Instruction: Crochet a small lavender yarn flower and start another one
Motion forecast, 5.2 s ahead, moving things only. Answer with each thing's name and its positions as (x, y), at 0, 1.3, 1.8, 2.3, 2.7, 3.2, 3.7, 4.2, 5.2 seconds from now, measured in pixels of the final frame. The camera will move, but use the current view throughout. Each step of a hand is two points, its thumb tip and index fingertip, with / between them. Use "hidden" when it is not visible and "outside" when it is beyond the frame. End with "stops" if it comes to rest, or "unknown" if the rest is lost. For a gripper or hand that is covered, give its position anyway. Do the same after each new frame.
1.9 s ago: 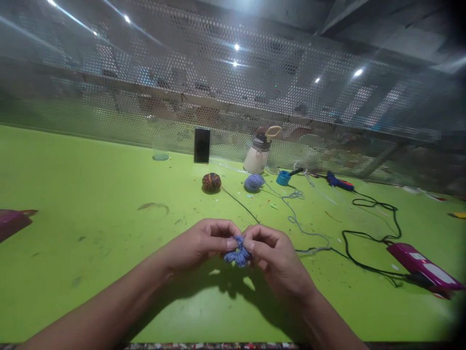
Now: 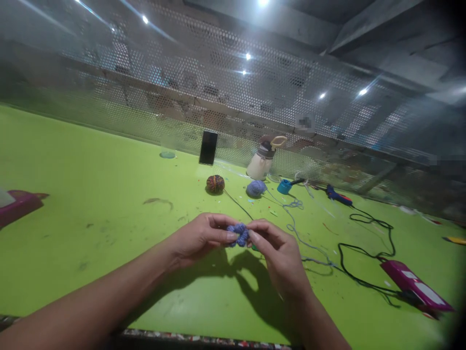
small lavender crocheted flower: (239, 234) (241, 250) (243, 237) (245, 236) (246, 240) (244, 238) (242, 242) (245, 237) (241, 232)
left hand: (242, 241)/(243, 231) (242, 248)/(239, 248) (239, 235)/(239, 235) (243, 236)/(238, 239) (245, 236)/(240, 244) (241, 230)/(234, 234) (242, 234)/(238, 240) (244, 229)/(237, 235) (236, 216)/(238, 233)
right hand: (249, 234)/(246, 234) (239, 233)/(242, 238) (243, 238)/(239, 243) (243, 237)/(241, 244) (247, 233)/(244, 242) (245, 231)/(242, 239) (244, 234)/(242, 241) (244, 230)/(244, 241) (244, 227)/(240, 234)

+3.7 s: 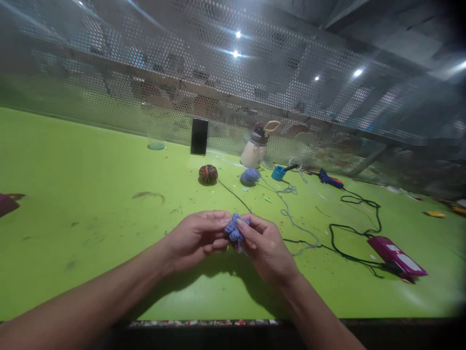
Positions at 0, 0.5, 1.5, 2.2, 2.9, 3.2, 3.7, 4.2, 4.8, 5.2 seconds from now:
small lavender crocheted flower: (235, 230) (238, 224) (235, 220) (235, 230) (233, 231) (233, 228) (231, 224) (232, 224) (232, 227) (231, 220)
left hand: (235, 222)/(231, 228) (237, 217)/(230, 224) (228, 205)/(231, 221) (239, 225)/(235, 228) (240, 226)/(238, 227) (241, 223)/(239, 227) (239, 221)/(237, 224) (239, 221)/(239, 222) (238, 224)/(240, 223) (236, 219)/(236, 218)
right hand: (237, 222)/(235, 229) (237, 218)/(238, 229) (236, 216)/(233, 222) (241, 217)/(237, 219) (237, 219)/(237, 212) (241, 216)/(241, 214) (241, 219)/(240, 226) (240, 216)/(239, 221) (238, 225)/(234, 212) (241, 211)/(237, 217)

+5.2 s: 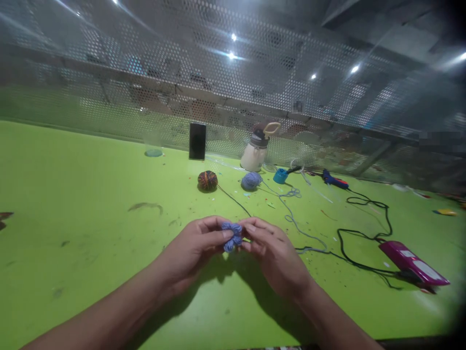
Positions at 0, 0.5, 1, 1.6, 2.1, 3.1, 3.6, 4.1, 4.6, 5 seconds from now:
small lavender crocheted flower: (233, 235) (237, 247) (239, 250) (232, 248) (231, 244) (232, 250) (232, 240) (229, 241) (228, 251) (227, 245)
left hand: (239, 234)/(238, 233) (241, 246)/(237, 241) (240, 250)/(243, 249) (229, 249)/(236, 249) (239, 239)/(237, 245) (239, 237)/(239, 244) (234, 228)/(236, 236) (230, 230)/(231, 236) (238, 230)/(230, 243) (231, 222)/(231, 235)
right hand: (244, 225)/(240, 231) (244, 245)/(242, 241) (249, 248)/(250, 244) (237, 248)/(243, 246) (239, 244)/(243, 242) (240, 239)/(244, 245) (245, 221)/(240, 235) (233, 239)/(236, 237) (231, 246)/(235, 244) (235, 240)/(233, 238)

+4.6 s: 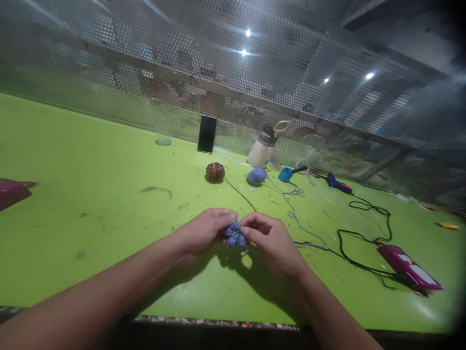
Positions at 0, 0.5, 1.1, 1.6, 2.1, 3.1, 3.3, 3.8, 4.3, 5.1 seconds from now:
left hand: (245, 216)/(236, 228) (238, 208)/(238, 220) (244, 221)/(239, 223) (246, 217)/(242, 222) (248, 217)/(242, 224) (247, 220)/(241, 227) (248, 220)/(242, 226) (247, 221)/(241, 227) (247, 223)/(242, 228) (247, 223)/(245, 232)
right hand: (237, 230)/(240, 229) (241, 225)/(239, 223) (244, 224)/(247, 216) (250, 215)/(246, 214) (251, 219)/(250, 218) (251, 225)/(249, 233) (251, 225)/(249, 234) (250, 225)/(247, 233) (249, 224)/(249, 235) (247, 228)/(251, 224)

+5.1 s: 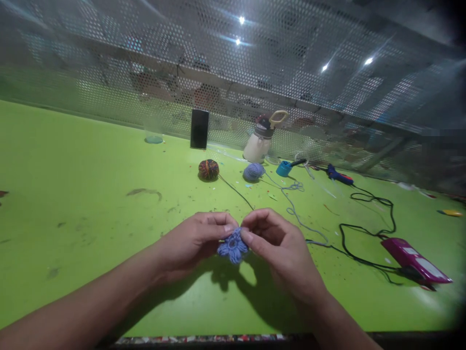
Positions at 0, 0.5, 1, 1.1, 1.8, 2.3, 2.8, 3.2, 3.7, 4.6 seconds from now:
left hand: (241, 227)/(239, 237) (243, 224)/(238, 236) (244, 224)/(237, 236) (246, 225)/(237, 237) (238, 219)/(234, 226) (233, 228)/(236, 232) (235, 227)/(234, 237) (236, 224)/(232, 231) (240, 230)/(238, 234) (236, 236)/(233, 237)
right hand: (241, 234)/(246, 228) (239, 233)/(241, 224) (239, 233)/(241, 221) (238, 234)/(240, 221) (241, 233)/(244, 219) (240, 233)/(244, 219) (239, 234)/(243, 221) (241, 232)/(244, 220) (238, 235)/(244, 223) (237, 236)/(241, 229)

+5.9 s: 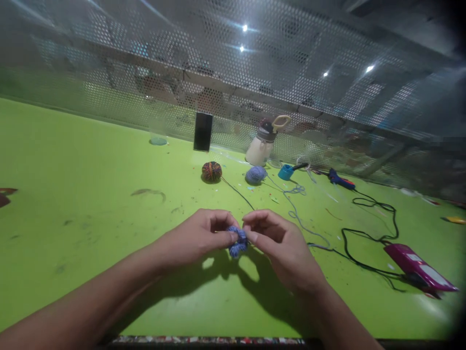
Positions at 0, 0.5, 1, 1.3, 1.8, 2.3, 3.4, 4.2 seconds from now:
small lavender crocheted flower: (237, 241) (243, 250) (239, 238) (238, 244) (237, 243) (240, 238) (238, 238) (237, 227)
left hand: (245, 234)/(242, 239) (248, 247)/(250, 248) (242, 237)/(247, 236) (241, 242)/(246, 240) (242, 240)/(245, 238) (242, 238)/(244, 236) (244, 241)/(243, 236) (239, 229)/(238, 223)
right hand: (246, 234)/(246, 223) (248, 241)/(247, 228) (252, 234)/(252, 226) (250, 240)/(248, 233) (248, 234)/(250, 229) (250, 230)/(251, 229) (241, 223)/(245, 234) (241, 230)/(242, 225)

